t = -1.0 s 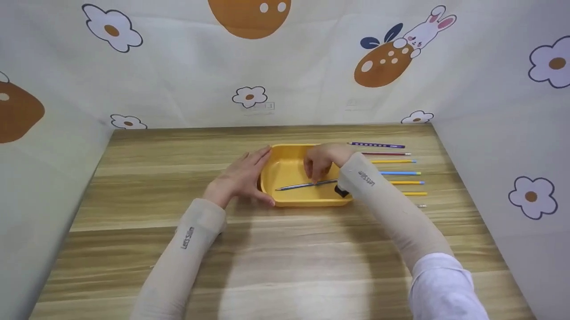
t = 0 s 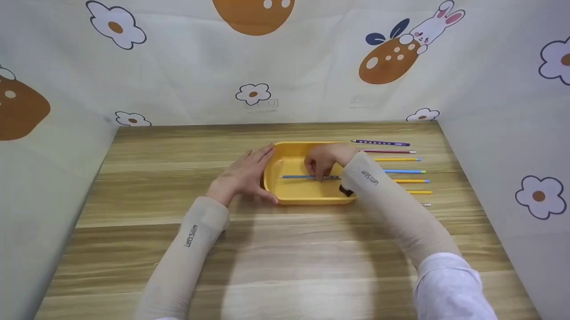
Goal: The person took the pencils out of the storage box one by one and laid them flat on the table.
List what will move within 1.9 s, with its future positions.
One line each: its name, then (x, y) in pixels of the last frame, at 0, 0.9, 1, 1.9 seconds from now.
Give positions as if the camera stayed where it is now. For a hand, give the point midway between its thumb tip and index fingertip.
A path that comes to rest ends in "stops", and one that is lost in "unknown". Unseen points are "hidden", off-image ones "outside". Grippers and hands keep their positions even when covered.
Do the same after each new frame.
blue pencil: (312, 177) (330, 140) (336, 137) (374, 130)
right hand: (315, 180) (333, 144) (339, 141) (378, 132)

